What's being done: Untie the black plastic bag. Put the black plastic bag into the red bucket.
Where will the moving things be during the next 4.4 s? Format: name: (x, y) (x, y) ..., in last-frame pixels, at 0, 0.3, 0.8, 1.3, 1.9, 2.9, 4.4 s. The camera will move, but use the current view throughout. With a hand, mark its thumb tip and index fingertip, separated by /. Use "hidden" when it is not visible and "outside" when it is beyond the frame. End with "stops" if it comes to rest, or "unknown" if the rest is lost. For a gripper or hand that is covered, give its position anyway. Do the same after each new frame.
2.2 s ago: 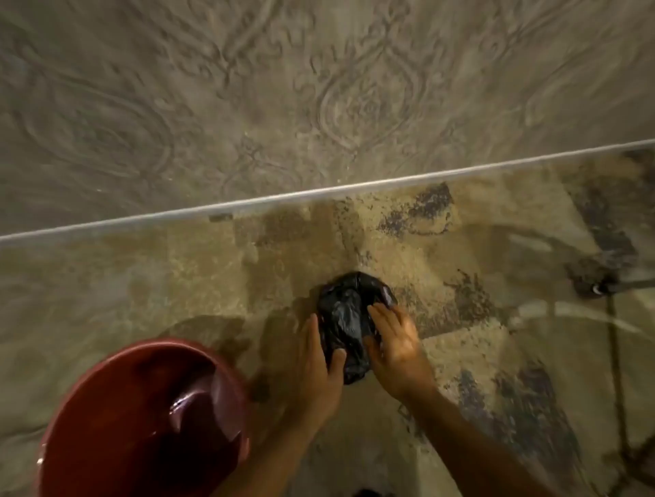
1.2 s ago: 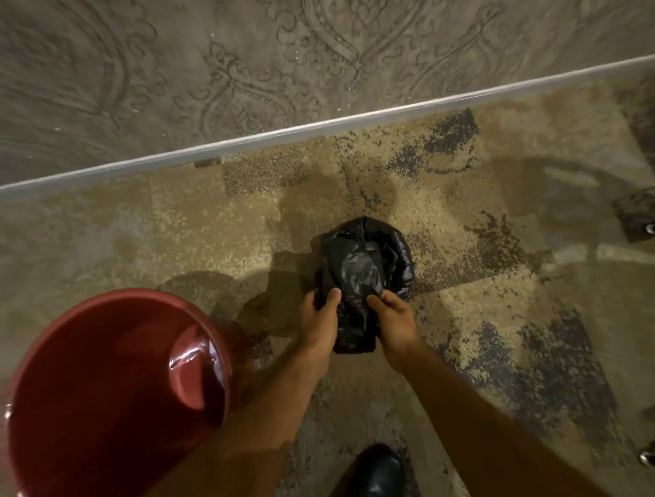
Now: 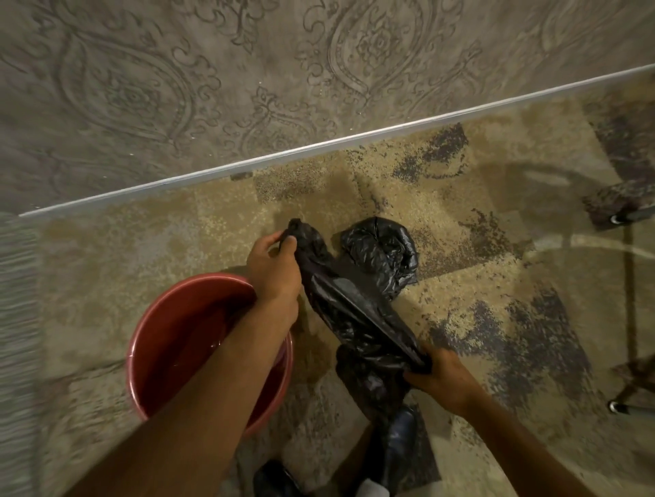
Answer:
black plastic bag: (363, 320) (381, 322) (349, 310) (353, 277) (310, 281) (205, 370) (187, 385)
left hand: (288, 236)/(285, 230) (331, 232)/(315, 204) (325, 279)/(324, 279) (250, 242)/(240, 246) (255, 236)/(245, 241) (90, 374)/(95, 327) (100, 389)/(102, 354)
right hand: (404, 378)/(400, 360) (410, 356)/(404, 365) (382, 305)/(379, 292) (446, 251)/(442, 259) (337, 253)/(319, 260) (275, 360)/(291, 276) (271, 341)/(253, 333)

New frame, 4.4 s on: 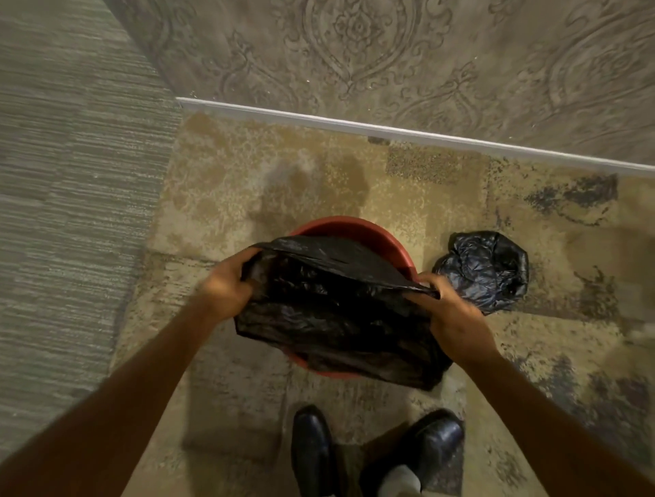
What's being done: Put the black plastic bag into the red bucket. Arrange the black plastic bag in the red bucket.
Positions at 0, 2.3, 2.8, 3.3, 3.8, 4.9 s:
black plastic bag: (338, 310) (339, 285) (340, 291) (337, 296) stops
left hand: (258, 280)/(274, 250) (294, 330)/(289, 325) (323, 317)/(332, 295) (315, 315)/(315, 285) (336, 314)/(330, 306) (281, 265)/(278, 244)
right hand: (426, 306)/(404, 291) (409, 338)/(395, 329) (338, 304)/(327, 284) (351, 312)/(345, 285) (328, 329)/(335, 318) (400, 280)/(402, 254)

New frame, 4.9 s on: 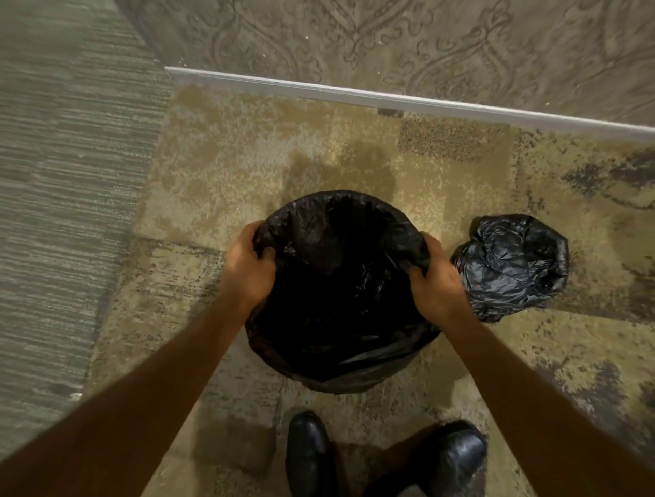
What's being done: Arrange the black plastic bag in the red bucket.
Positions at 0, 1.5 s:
black plastic bag: (340, 289) (325, 89)
red bucket: (340, 292) (326, 97)
left hand: (268, 248)/(265, 222) (256, 100)/(257, 77)
right hand: (413, 267)/(416, 235) (387, 93)/(395, 83)

